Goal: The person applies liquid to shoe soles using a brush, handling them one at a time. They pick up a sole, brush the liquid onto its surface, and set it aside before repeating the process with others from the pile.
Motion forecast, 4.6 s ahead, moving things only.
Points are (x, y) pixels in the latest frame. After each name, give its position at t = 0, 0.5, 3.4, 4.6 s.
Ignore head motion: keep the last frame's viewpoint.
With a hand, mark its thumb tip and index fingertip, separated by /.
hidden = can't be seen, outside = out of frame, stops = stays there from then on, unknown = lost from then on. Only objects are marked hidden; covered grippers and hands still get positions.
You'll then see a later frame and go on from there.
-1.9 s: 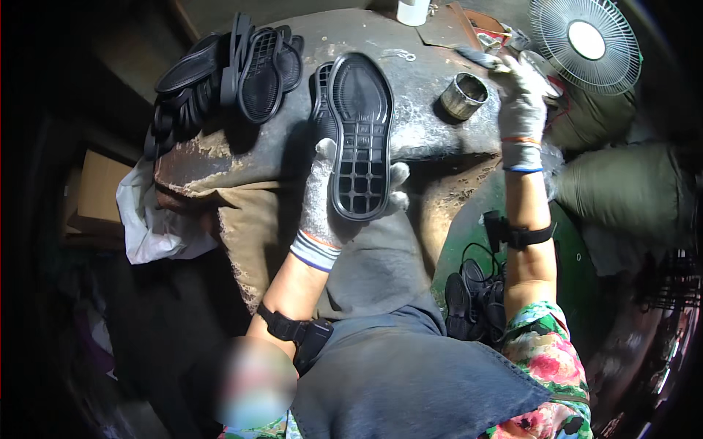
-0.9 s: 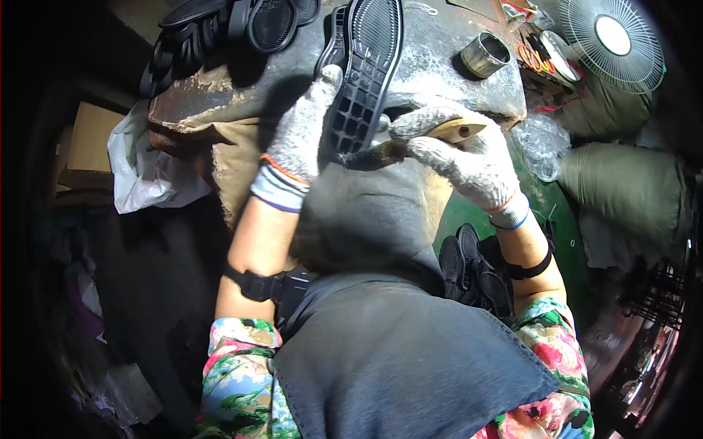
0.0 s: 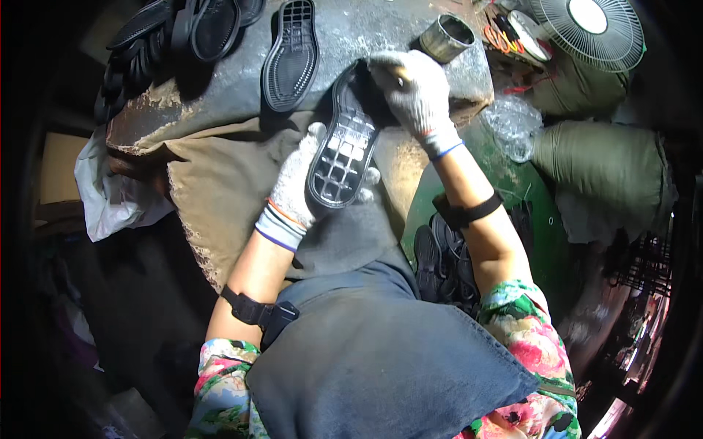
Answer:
wooden-handled brush: (384, 75) (400, 62) (460, 28) outside
black rubber shoe sole: (291, 55) (291, 55) (291, 55) (302, 34)
left hand: (309, 131)/(356, 133) (304, 133)/(346, 135) (193, 141)/(198, 120) (255, 49)/(325, 31)
right hand: (376, 74)/(376, 67) (400, 59)/(400, 58) (450, 31)/(455, 29) outside

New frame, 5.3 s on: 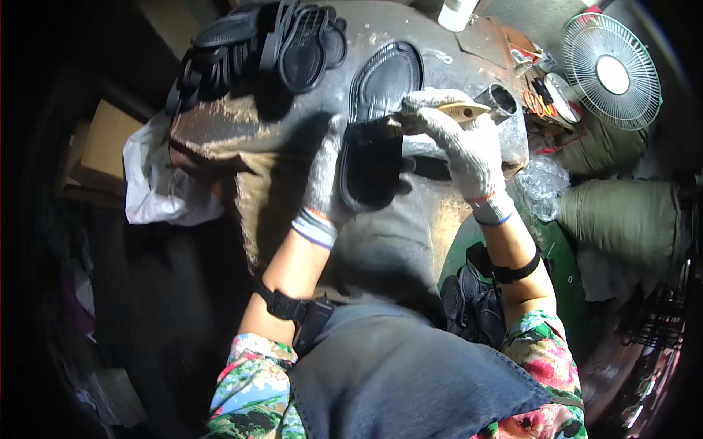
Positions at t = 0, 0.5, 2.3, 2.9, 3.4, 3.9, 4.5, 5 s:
wooden-handled brush: (423, 116) (430, 136) (382, 203) (383, 211) (406, 136) hidden hidden (414, 79)
black rubber shoe sole: (379, 126) (364, 132) (352, 157) (301, 144) (323, 173) (267, 232) hidden hidden
left hand: (327, 118)/(392, 122) (329, 135)/(349, 124) (324, 162)/(362, 152) (259, 148)/(314, 143) (267, 198)/(319, 195) (247, 256)/(260, 237) (153, 353)/(146, 314) (155, 103)/(165, 97)
right hand: (421, 115)/(412, 104) (426, 134)/(420, 123) (375, 207)/(375, 189) (374, 218)/(370, 201) (390, 137)/(394, 126) (394, 121)/(382, 101) (362, 136)/(348, 118) (395, 52)/(387, 48)

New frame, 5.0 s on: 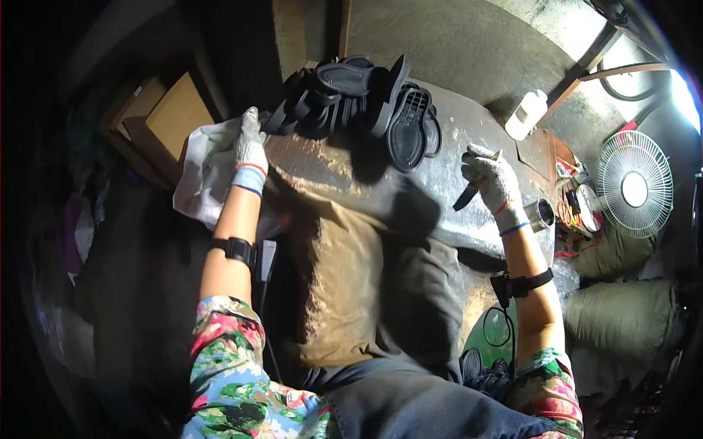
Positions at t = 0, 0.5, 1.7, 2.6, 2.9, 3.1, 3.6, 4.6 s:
wooden-handled brush: (476, 183) (439, 151) hidden hidden hidden hidden (530, 261) (547, 207)
pile of black shoe soles: (357, 108) (346, 112) (354, 117) (332, 133) (374, 210) (359, 245) (389, 257) (384, 249)
black rubber shoe sole: hidden hidden hidden hidden hidden (285, 232) (308, 233) (275, 225)
left hand: (239, 116)/(246, 114) (279, 103)/(287, 111) (323, 95)/(316, 97) (292, 176)/(291, 170) (309, 237)/(312, 220) (290, 226)/(292, 221) (334, 284)/(298, 237) (237, 257)/(297, 200)
right hand: (467, 157)/(460, 150) (430, 134)/(429, 130) (419, 144)/(416, 137) (400, 150)/(395, 143) (446, 210)/(441, 200) (436, 277)/(433, 271) (523, 236)/(526, 240) (545, 206)/(549, 202)

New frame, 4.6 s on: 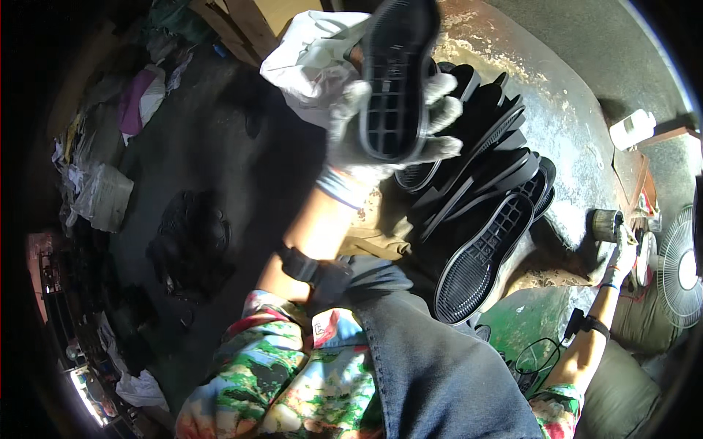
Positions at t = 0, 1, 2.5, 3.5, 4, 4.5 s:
wooden-handled brush: (623, 234) (579, 157) (596, 187) (569, 167) (575, 171) (541, 191)
black rubber shoe sole: (398, 75) (518, 182) (492, 182) (478, 200) (476, 200) (500, 146)
left hand: (345, 87)/(427, 65) (483, 148)/(513, 193) (454, 149)/(478, 180) (439, 165)/(483, 212) (441, 166)/(479, 203) (490, 207)/(515, 165)
right hand: (622, 231)/(626, 231) (588, 174)/(589, 149) (594, 185)/(599, 175) (558, 166)/(563, 164) (559, 177)/(568, 167) (534, 198)/(549, 178)

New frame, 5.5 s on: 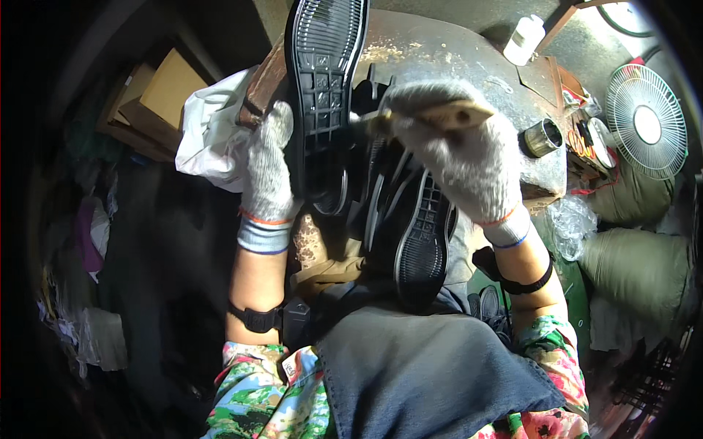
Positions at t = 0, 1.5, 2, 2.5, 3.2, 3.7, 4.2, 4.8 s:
wooden-handled brush: (401, 120) (542, 108) (569, 137) (563, 138) (495, 86) (470, 133) (458, 172) (495, 123)
black rubber shoe sole: (313, 135) (313, 135) (317, 146) (322, 117) (428, 158) (424, 149) (405, 131) (420, 197)
left hand: (297, 112)/(320, 98) (339, 205)/(321, 184) (366, 186)/(351, 181) (296, 122)/(302, 117) (388, 140)/(442, 173) (379, 129)/(431, 146) (379, 150)/(383, 115) (395, 205)/(429, 204)
right hand: (401, 126)/(401, 108) (566, 120)/(559, 105) (568, 135)/(571, 131) (563, 140)/(563, 131) (512, 97)/(509, 75) (483, 139)/(475, 119) (449, 189)/(448, 168) (490, 141)/(490, 128)

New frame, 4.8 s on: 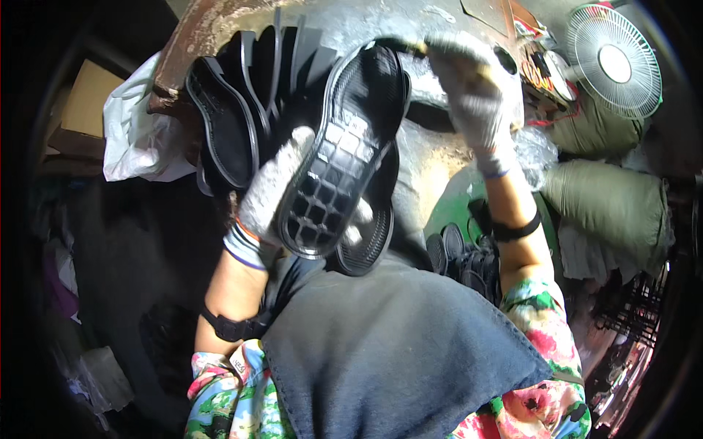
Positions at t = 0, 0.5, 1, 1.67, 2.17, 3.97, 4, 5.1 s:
wooden-handled brush: (431, 52) (387, 75) (395, 116) (367, 102) (323, 114) (355, 43) (347, 33) (534, 55)
black rubber shoe sole: (344, 151) (330, 160) (325, 156) (303, 145) (281, 93) (262, 182) (270, 175) hidden
left hand: (313, 168)/(358, 157) (286, 144)/(346, 168) (280, 150)/(334, 162) (263, 137)/(323, 160) (327, 142)/(315, 92) (246, 213)/(273, 190) (251, 214)/(270, 183) (223, 95)/(235, 84)
right hand: (426, 72)/(424, 57) (384, 85)/(379, 71) (404, 105)/(411, 99) (371, 94)/(369, 73) (325, 127)/(328, 92) (341, 45)/(312, 22) (366, 41)/(331, 17) (539, 61)/(542, 51)

